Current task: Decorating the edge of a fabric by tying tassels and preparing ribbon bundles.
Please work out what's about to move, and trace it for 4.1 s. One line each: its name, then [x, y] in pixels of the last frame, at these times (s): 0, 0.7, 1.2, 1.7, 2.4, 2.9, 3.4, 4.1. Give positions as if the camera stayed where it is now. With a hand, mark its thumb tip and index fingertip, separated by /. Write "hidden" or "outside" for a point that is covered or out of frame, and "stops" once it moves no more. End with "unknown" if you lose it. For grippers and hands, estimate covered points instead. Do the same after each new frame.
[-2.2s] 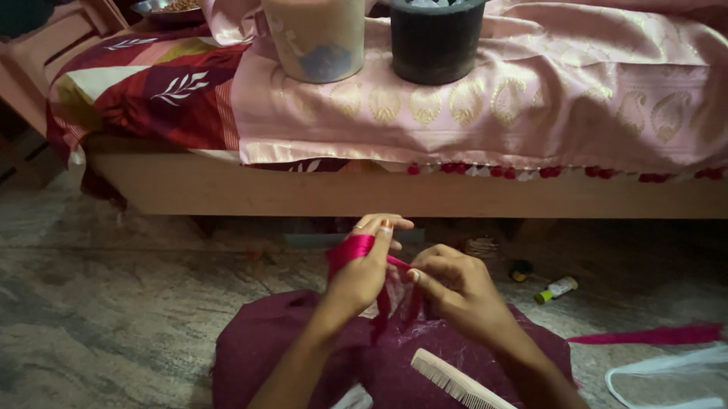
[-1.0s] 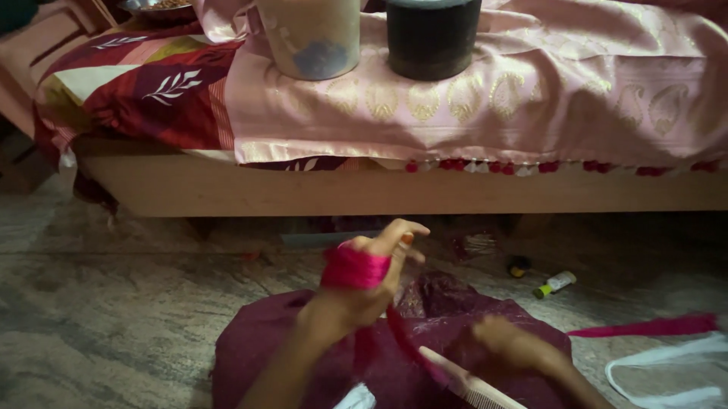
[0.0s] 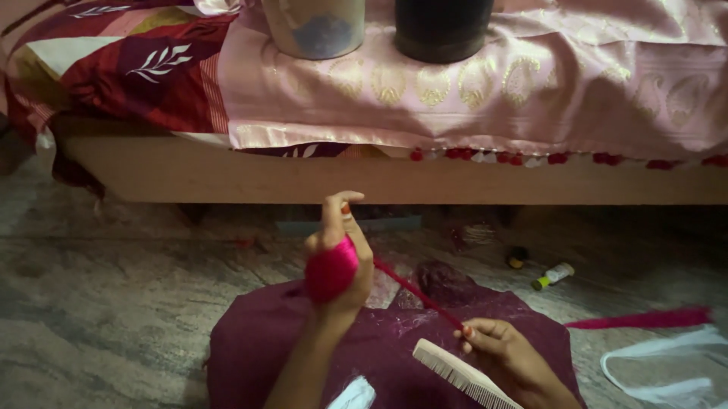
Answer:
large magenta silk thread bundle: [332, 270] [365, 305] [387, 312] [386, 348] [385, 387] [306, 331] [295, 345] [371, 296]
thin magenta thread bunch: [419, 295] [409, 318] [444, 335] [497, 323] [507, 323] outside [637, 377] outside
left hand: [346, 213]/[360, 198] [389, 257]/[400, 247] [415, 282]/[431, 276] unknown
right hand: [466, 329]/[458, 335] [407, 326]/[389, 317] [458, 360]/[446, 367] [563, 291]/[558, 294] [653, 295]/[641, 298] [726, 330]/outside [586, 403]/[589, 403] [412, 319]/[404, 307]

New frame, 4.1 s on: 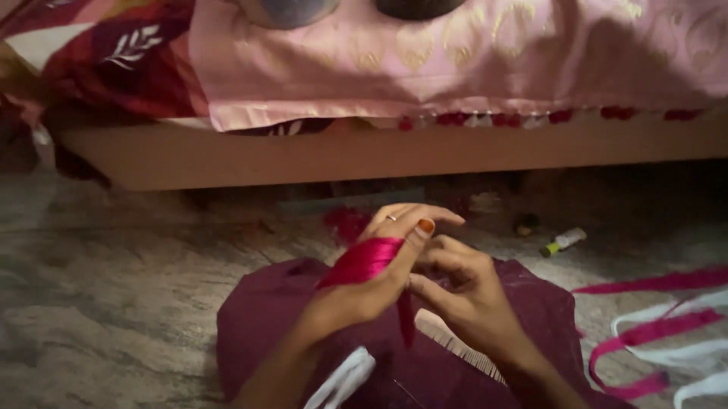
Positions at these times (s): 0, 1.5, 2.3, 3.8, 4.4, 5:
large magenta silk thread bundle: [364, 261] [352, 228] [350, 242] [314, 244] [346, 253] [375, 261]
thin magenta thread bunch: hidden hidden [410, 288] [412, 264] [426, 287] [412, 291]
left hand: [430, 227]/[456, 221] [384, 185]/[408, 197] [397, 191]/[428, 194] [327, 186]/[339, 164] [360, 196]/[373, 186] [398, 216]/[409, 211]
right hand: [408, 283]/[401, 272] [401, 256]/[383, 240] [427, 320]/[412, 323] [463, 294]/[452, 296] [468, 321]/[461, 316] [420, 287]/[408, 296]

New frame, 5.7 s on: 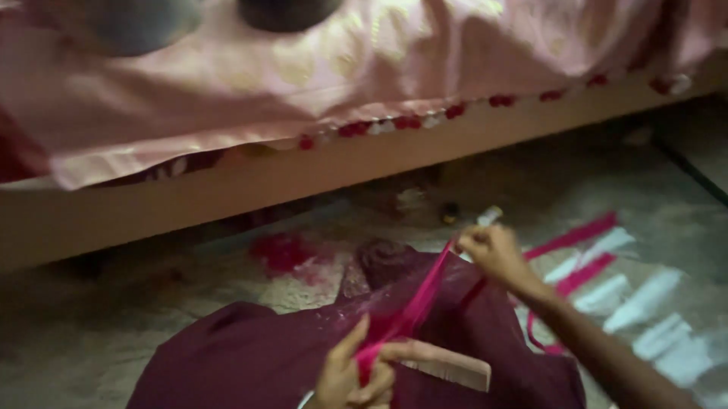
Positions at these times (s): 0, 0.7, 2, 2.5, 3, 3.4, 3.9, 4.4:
large magenta silk thread bundle: [371, 347] [366, 340] hidden hidden hidden [313, 201] [281, 224] [281, 218]
thin magenta thread bunch: [428, 290] [452, 272] [587, 179] [542, 186] [526, 192] stops
left hand: [364, 323]/[419, 353] [348, 337]/[366, 341] unknown
right hand: [464, 241]/[457, 246] [520, 184]/[523, 184] [646, 150]/[651, 155] [513, 208]/[515, 209] [469, 211]/[472, 204] [391, 219]/[375, 202] [356, 259]/[356, 251] [348, 250]/[327, 235]

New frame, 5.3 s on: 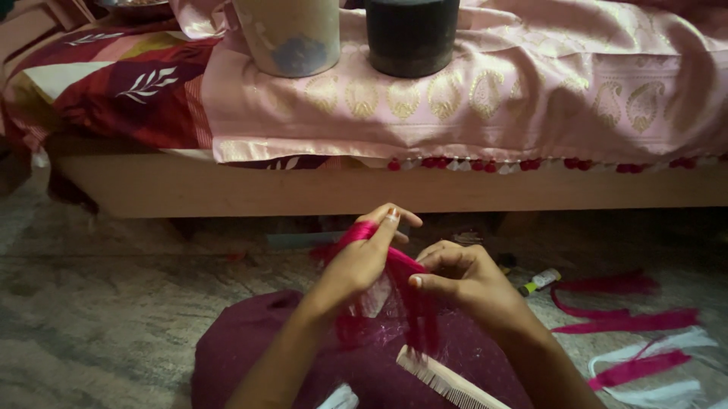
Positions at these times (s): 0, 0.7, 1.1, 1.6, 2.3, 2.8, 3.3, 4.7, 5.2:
large magenta silk thread bundle: [362, 236] [342, 240] [332, 253] [351, 287] [307, 264] [329, 294] [322, 271] [329, 235] [327, 236]
left hand: [394, 213]/[415, 225] [365, 214]/[387, 227] [374, 219]/[398, 235] [394, 260]/[394, 257] [313, 220]/[330, 221] [342, 246]/[353, 244] [334, 230]/[352, 233] [359, 207]/[381, 221] [355, 207]/[375, 221]
right hand: [414, 282]/[413, 283] [402, 285]/[398, 286] [421, 361]/[405, 367] [402, 303]/[387, 286] [421, 343]/[415, 349] [421, 347]/[419, 333] [378, 306]/[365, 310] [370, 269]/[368, 268] [378, 263]/[373, 260]

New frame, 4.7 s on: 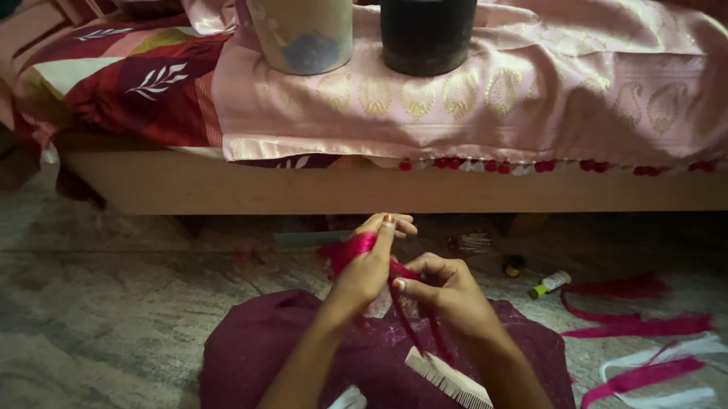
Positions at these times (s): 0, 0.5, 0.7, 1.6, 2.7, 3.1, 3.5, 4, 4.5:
large magenta silk thread bundle: [355, 248] [353, 248] [352, 248] [354, 248] [334, 244] [328, 240] [329, 269] [355, 294] [315, 279]
left hand: [387, 218]/[410, 232] [383, 218]/[404, 232] [383, 218]/[403, 233] [383, 219]/[404, 230] [360, 210]/[383, 223] [352, 204]/[379, 220] [373, 221]/[388, 230] [406, 253]/[399, 252] [332, 227]/[349, 217]
right hand: [399, 284]/[397, 282] [407, 278]/[401, 274] [404, 276]/[396, 263] [410, 281]/[404, 279] [392, 280]/[386, 282] [401, 296]/[393, 307] [445, 353]/[444, 345] [396, 307]/[376, 291] [415, 311]/[407, 318]

